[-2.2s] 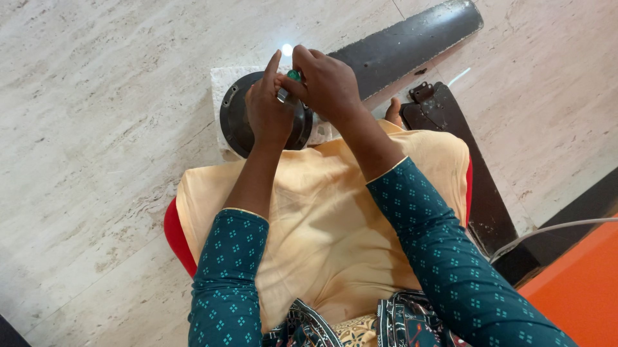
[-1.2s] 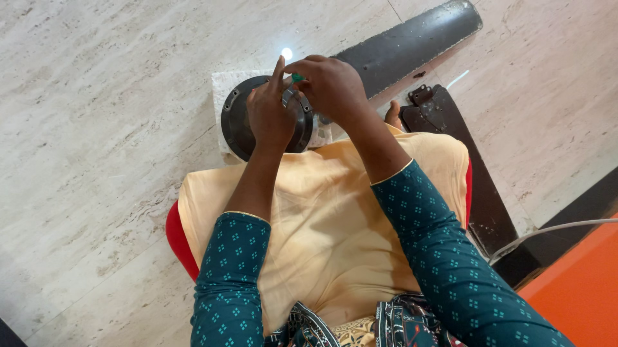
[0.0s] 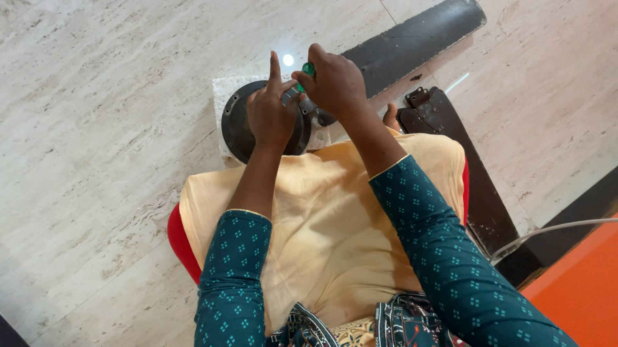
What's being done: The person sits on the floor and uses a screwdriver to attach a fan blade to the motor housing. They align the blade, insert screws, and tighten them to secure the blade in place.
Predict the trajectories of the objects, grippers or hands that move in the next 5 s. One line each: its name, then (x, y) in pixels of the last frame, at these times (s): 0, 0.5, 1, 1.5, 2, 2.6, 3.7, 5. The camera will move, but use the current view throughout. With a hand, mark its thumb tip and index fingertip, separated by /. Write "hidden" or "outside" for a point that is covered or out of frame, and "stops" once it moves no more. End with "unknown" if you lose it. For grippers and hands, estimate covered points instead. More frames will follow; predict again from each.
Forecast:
left hand: (301, 94)/(270, 54) (298, 96)/(274, 55) (296, 96)/(274, 56) (288, 99)/(276, 57) (294, 95)/(276, 59) (298, 93)/(275, 58) (282, 100)/(259, 50) (276, 81)/(273, 75)
right hand: (296, 74)/(315, 67) (293, 79)/(310, 72) (288, 75)/(309, 72) (286, 85)/(299, 61) (302, 78)/(300, 71) (298, 79)/(304, 68) (280, 78)/(295, 65) (294, 102)/(297, 91)

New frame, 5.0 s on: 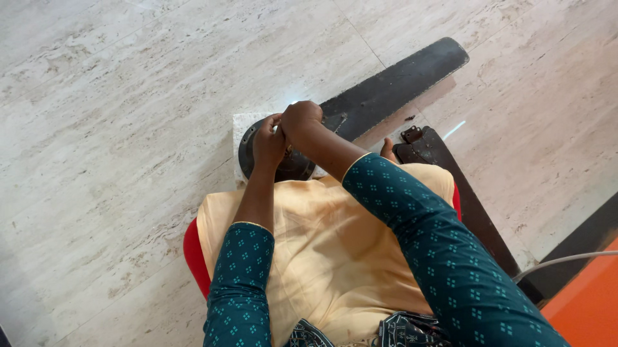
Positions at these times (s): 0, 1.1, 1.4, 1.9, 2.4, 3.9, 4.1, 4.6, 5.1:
green-handled screwdriver: hidden hidden hidden hidden hidden hidden (367, 99) (436, 105) (415, 107)
right hand: (299, 137)/(302, 128) (306, 127)/(303, 113) (308, 130)/(311, 129) (302, 129)/(298, 115) (303, 130)/(305, 125) (318, 125)/(330, 127) (352, 112)/(364, 97) (426, 109)/(425, 104) (407, 116)/(406, 105)

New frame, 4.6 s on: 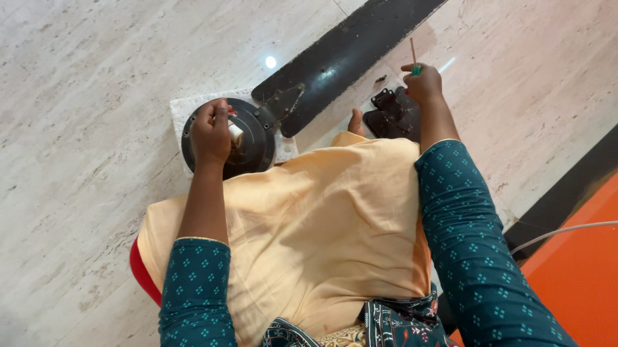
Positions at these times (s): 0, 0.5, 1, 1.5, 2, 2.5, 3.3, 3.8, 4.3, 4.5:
green-handled screwdriver: (416, 67) (393, 71) (382, 82) (355, 99) (284, 104) (282, 79) (292, 54) stops
left hand: (223, 102)/(225, 101) (220, 100)/(223, 97) (215, 102)/(220, 100) (215, 109)/(208, 105) (229, 117)/(212, 111) (234, 122)/(215, 110) stops
right hand: (405, 74)/(404, 67) (384, 82)/(382, 69) (388, 80)/(380, 78) (358, 104)/(358, 95) (281, 114)/(286, 104) (281, 86)/(285, 79) (299, 54)/(297, 49) (301, 57)/(299, 49) stops

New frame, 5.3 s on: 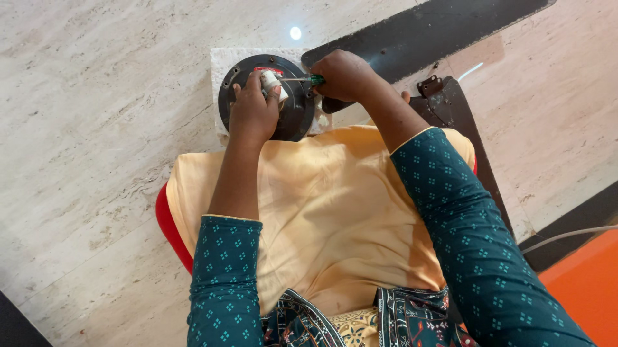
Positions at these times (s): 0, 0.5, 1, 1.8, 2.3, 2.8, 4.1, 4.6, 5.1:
green-handled screwdriver: (313, 80) (312, 82) (309, 83) (315, 81) (316, 74) (315, 75) (312, 66) stops
dark fan blade: (425, 39) (427, 38) (447, 33) stops
right hand: (316, 90)/(319, 83) (310, 94)/(324, 87) (307, 97)/(317, 88) (309, 90)/(318, 82) (311, 83)/(321, 79) (310, 83)/(320, 78) (312, 72)/(314, 61) (309, 74)/(315, 62) (306, 77)/(314, 64)

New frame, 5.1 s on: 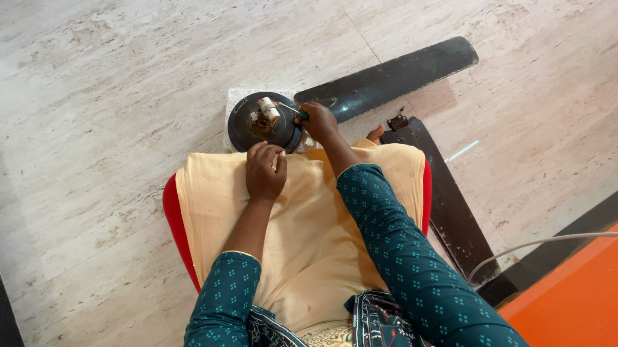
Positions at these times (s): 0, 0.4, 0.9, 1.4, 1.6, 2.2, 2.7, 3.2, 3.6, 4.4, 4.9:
green-handled screwdriver: (301, 114) (300, 116) (299, 115) (298, 117) (298, 114) (301, 111) (300, 112) (315, 110) stops
left hand: (282, 154)/(281, 152) (280, 154)/(278, 146) (285, 156)/(283, 151) (285, 156)/(284, 152) (286, 156)/(284, 152) (286, 157)/(275, 144) (289, 165)/(268, 138) (293, 165)/(270, 138) stops
right hand: (295, 122)/(302, 113) (298, 122)/(299, 116) (295, 119)/(297, 110) (297, 120)/(297, 114) (296, 119)/(299, 111) (295, 116)/(300, 109) (297, 116)/(300, 112) (305, 116)/(307, 116) (302, 111)/(307, 112) stops

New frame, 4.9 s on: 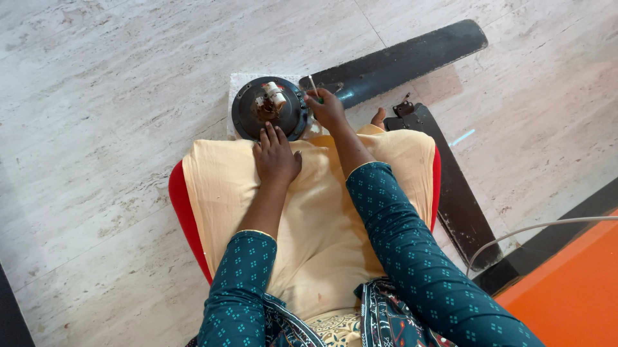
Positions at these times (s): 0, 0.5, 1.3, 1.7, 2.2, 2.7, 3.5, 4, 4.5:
green-handled screwdriver: (318, 95) (317, 99) (321, 87) (317, 87) (318, 88) (316, 88) (312, 89) (318, 82) (324, 81)
right hand: (304, 96)/(312, 99) (304, 101)/(313, 102) (322, 91)/(323, 77) (312, 92)/(321, 80) (311, 91)/(323, 83) (308, 92)/(312, 76) (301, 81)/(307, 79) (324, 80)/(320, 75) (322, 82)/(328, 74)

